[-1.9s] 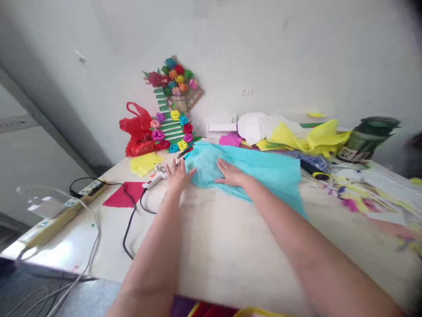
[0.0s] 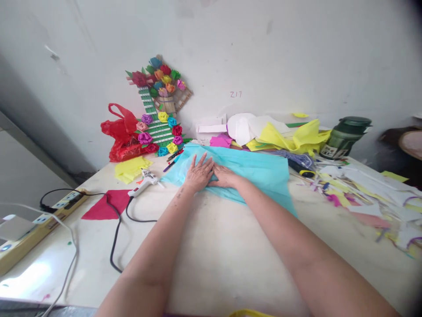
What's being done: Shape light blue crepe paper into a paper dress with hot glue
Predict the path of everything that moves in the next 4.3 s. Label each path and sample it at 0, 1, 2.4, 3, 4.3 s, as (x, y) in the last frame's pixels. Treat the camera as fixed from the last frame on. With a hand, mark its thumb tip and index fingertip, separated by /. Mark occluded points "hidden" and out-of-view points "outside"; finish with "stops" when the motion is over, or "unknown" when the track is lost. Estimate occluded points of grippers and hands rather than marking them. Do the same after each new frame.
left hand: (213, 172)/(216, 162) (217, 175)/(219, 169) (215, 174)/(216, 166) (219, 174)/(218, 169) (224, 177)/(220, 169)
right hand: (207, 186)/(209, 163) (222, 186)/(220, 166) (213, 168)/(210, 162) (221, 174)/(214, 167) (236, 168)/(239, 169)

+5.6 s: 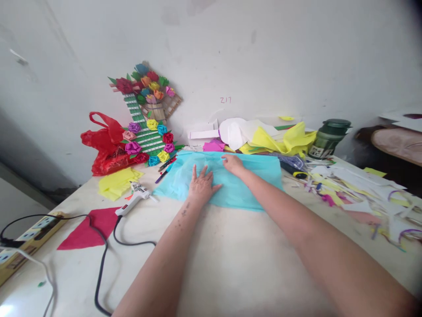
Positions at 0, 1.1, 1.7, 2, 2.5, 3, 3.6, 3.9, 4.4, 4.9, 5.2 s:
left hand: (220, 183)/(216, 176) (223, 190)/(216, 176) (214, 188)/(211, 176) (215, 188)/(212, 177) (219, 186)/(217, 176) (217, 190)/(214, 175) (210, 185)/(210, 174) (202, 178)/(202, 170) (208, 183)/(202, 168) (210, 184)/(209, 170) (216, 191)/(216, 177)
right hand: (223, 162)/(221, 158) (243, 181)/(244, 174) (209, 181)/(207, 174) (210, 179)/(207, 177) (218, 185)/(213, 176) (218, 185)/(212, 176) (211, 187)/(208, 180) (210, 186)/(209, 180) (211, 188)/(208, 179) (211, 188)/(208, 179) (214, 189)/(209, 178)

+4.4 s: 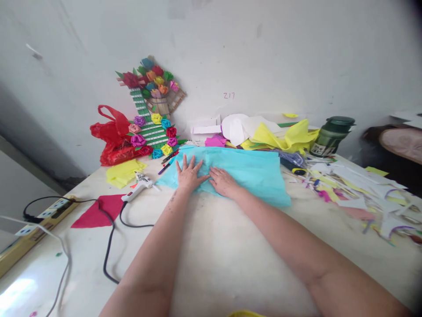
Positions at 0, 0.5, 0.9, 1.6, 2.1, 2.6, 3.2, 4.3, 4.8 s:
white hot glue gun: (142, 185) (142, 185) (142, 185) (142, 185) (142, 185) (142, 185) (142, 185) (142, 185) (154, 191)
left hand: (207, 175)/(202, 161) (209, 176)/(209, 163) (214, 182)/(215, 170) (214, 181)/(214, 171) (185, 168)/(180, 176) (194, 182)/(184, 185) (213, 185)/(212, 169) (212, 181)/(218, 171) (205, 179)/(216, 172)
right hand: (210, 180)/(208, 172) (210, 180)/(208, 172) (213, 181)/(209, 171) (213, 182)/(210, 171) (208, 184)/(208, 173) (208, 184)/(208, 173) (212, 184)/(208, 171) (171, 230)/(166, 220) unknown

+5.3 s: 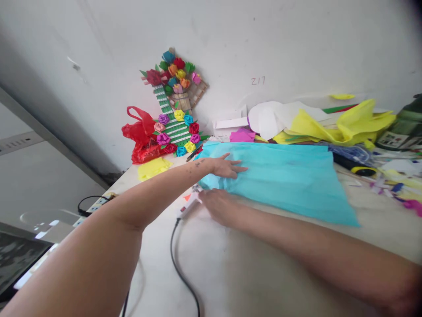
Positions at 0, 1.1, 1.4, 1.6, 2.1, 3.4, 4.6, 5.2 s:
white hot glue gun: (195, 197) (247, 217) (280, 218) (303, 201) (293, 173) (272, 158) (276, 158) (282, 148)
left hand: (238, 177)/(248, 171) (242, 172)/(247, 167) (238, 169)/(244, 167) (234, 174)/(243, 173) (240, 173)/(245, 168) (258, 190)/(249, 169) (251, 195)/(247, 176) (250, 177)/(248, 174)
right hand: (209, 205)/(198, 198) (252, 213)/(245, 203) (284, 217)/(275, 209) (307, 206)/(300, 196) (289, 172)/(290, 161) (257, 158)/(253, 157) (256, 160)/(256, 161) (258, 154)/(258, 156)

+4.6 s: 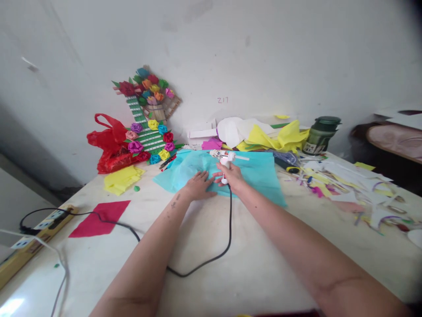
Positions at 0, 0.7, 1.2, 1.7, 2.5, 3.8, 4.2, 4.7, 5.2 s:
light blue crepe paper sheet: (222, 175) (222, 173) (218, 166) (218, 161) (218, 157) (218, 159) stops
white hot glue gun: (224, 160) (225, 153) (222, 158) (221, 149) (219, 143) (235, 159) (229, 155) (229, 155) (235, 146)
left hand: (215, 195)/(213, 179) (214, 179)/(213, 177) (209, 173)/(209, 176) unknown
right hand: (216, 163)/(218, 165) (216, 159)/(218, 161) (214, 163)/(217, 162) (213, 155)/(212, 156) (213, 145)/(212, 146) (237, 168)/(238, 172) (229, 164)/(228, 163) (226, 162)/(225, 160) (232, 154)/(230, 154)

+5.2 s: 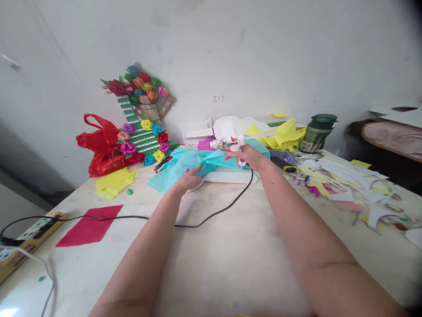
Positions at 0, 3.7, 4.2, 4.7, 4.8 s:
white hot glue gun: (231, 146) (219, 163) stops
right hand: (228, 154)/(226, 155) (218, 175)/(222, 174) stops

